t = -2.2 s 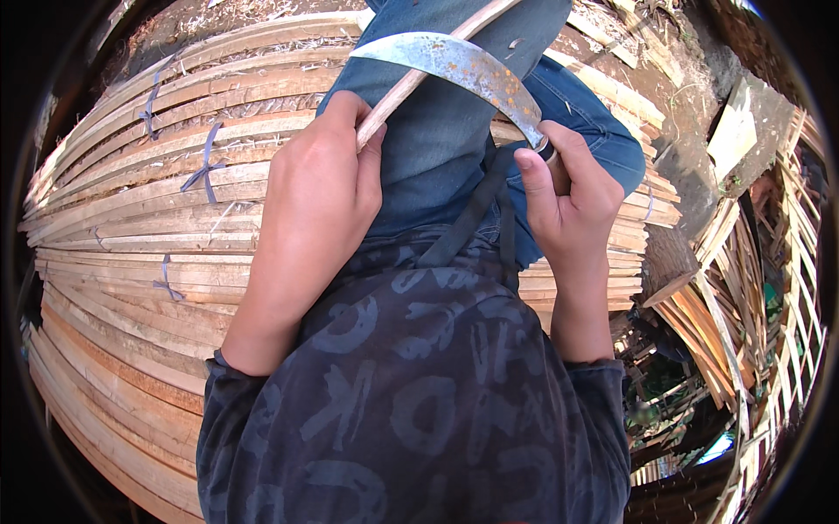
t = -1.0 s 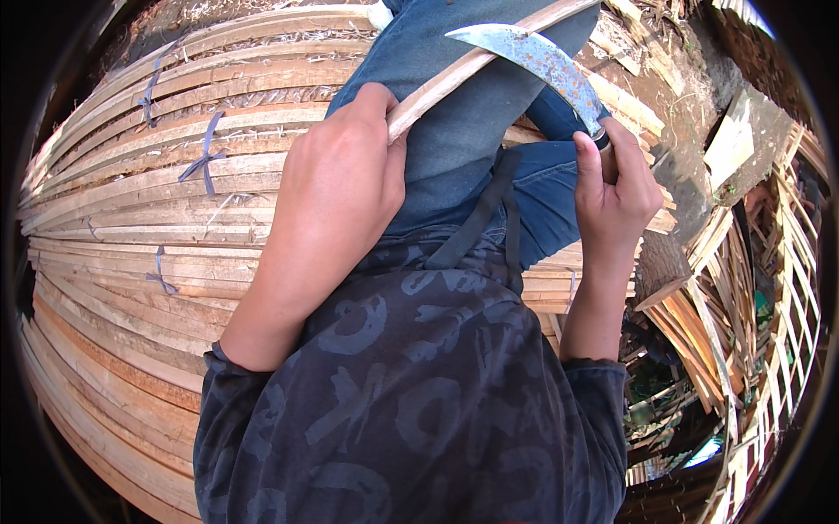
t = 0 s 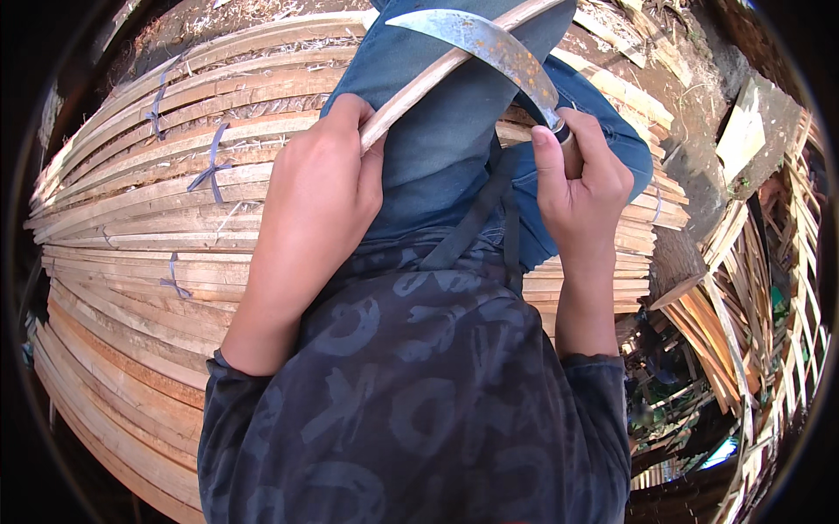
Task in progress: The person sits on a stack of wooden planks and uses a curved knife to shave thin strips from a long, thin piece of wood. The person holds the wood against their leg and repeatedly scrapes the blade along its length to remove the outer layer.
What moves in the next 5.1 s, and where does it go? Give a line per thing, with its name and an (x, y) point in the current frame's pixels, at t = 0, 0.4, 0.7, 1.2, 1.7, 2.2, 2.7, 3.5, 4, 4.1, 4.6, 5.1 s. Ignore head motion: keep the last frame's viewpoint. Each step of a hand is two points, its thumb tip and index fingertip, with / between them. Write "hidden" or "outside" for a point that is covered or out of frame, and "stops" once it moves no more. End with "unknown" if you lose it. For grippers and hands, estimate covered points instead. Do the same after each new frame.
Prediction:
curved knife with wooden handle: (514, 60) (558, 50) (601, 42) (605, 30) (661, 68) (585, 44) (596, 49) (538, 105) (531, 98) (537, 97) (732, 140) (521, 79)
long thin wooden slat: (505, 24) (512, 28) (508, 31) (505, 28) (508, 22) (523, 15) (625, 16) (571, 23) (563, 18) (564, 17) (558, 16) (557, 16)
left hand: (380, 128)/(367, 127) (388, 130)/(373, 123) (391, 123)/(376, 121) (390, 122)/(373, 123) (388, 117)/(370, 120) (409, 107)/(389, 111) (449, 115)/(425, 109) (413, 137)/(367, 105) (412, 131)/(370, 100) (414, 130)/(371, 99) (407, 129)/(364, 99) (413, 128)/(362, 101)
right hand: (534, 128)/(559, 115) (575, 101)/(601, 99) (606, 92)/(626, 94) (606, 81)/(622, 88) (623, 117)/(614, 120) (564, 109)/(561, 106) (576, 108)/(566, 115) (542, 156)/(554, 158) (541, 143)/(564, 138) (545, 141)/(569, 136) (712, 159)/(698, 168) (534, 135)/(550, 131)

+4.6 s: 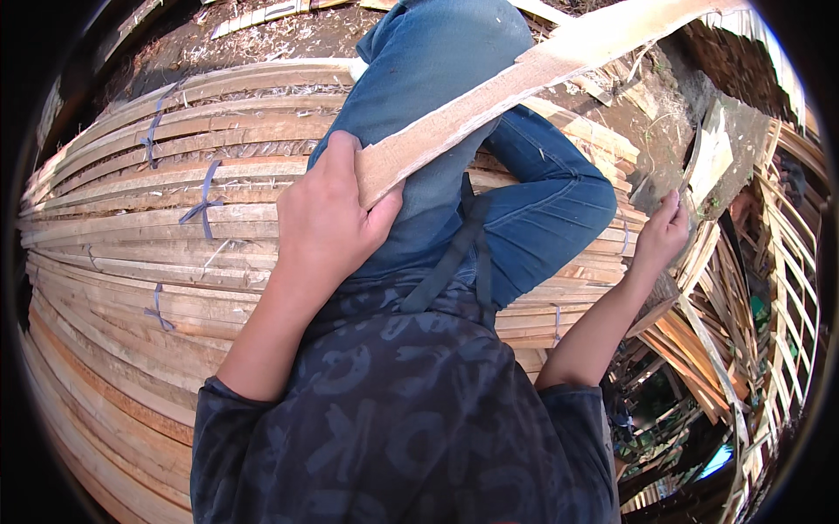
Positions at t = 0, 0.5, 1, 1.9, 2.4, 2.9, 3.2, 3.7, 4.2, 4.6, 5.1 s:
curved knife with wooden handle: (690, 168) (494, 133) (533, 130) (507, 119) (570, 103) (537, 113) (580, 100) (570, 99) (551, 110) (574, 102) (694, 148)
long thin wooden slat: (527, 76) (526, 75) (539, 73) (539, 72) (546, 77) (548, 77) (539, 82) (536, 80) (523, 85) (533, 82) (522, 77)
left hand: (393, 179)/(357, 150) (399, 178)/(356, 151) (406, 179)/(364, 158) (408, 172)/(368, 145) (419, 176)/(378, 149) (417, 171)/(374, 147) (417, 169)/(374, 150) (411, 166)/(368, 140) (412, 166)/(365, 145) (412, 166)/(365, 145) (407, 161)/(362, 136)
right hand: (671, 189)/(659, 199) (504, 183)/(519, 179) (538, 166)/(560, 165) (508, 172)/(531, 171) (560, 153)/(577, 161) (529, 162)/(552, 168) (569, 142)/(588, 152) (577, 153)/(548, 176) (555, 168)/(537, 194) (583, 156)/(554, 183) (669, 183)/(643, 187)

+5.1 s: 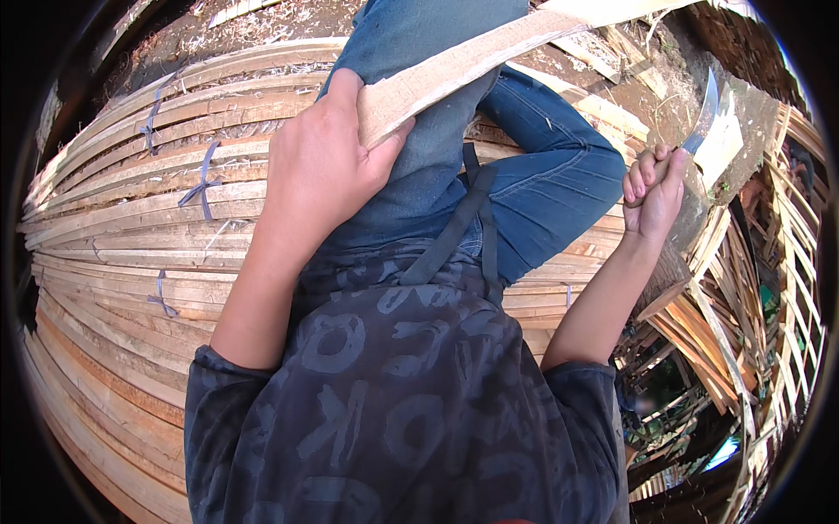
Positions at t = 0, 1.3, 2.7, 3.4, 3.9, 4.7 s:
curved knife with wooden handle: (707, 115) (561, 59) (556, 59) (571, 59) stops
long thin wooden slat: (522, 34) (498, 51) (497, 44) (505, 47) (516, 44) (510, 39)
left hand: (403, 124)/(356, 101) (386, 156)/(338, 132) (400, 144)/(343, 125) (407, 144)/(351, 122) (409, 141)/(352, 120) (408, 137)/(350, 118)
right hand: (683, 151)/(656, 156) (560, 114)/(570, 111) (553, 114)/(567, 114) (550, 117)/(565, 125) (565, 105)/(578, 117) (586, 105)/(560, 126)

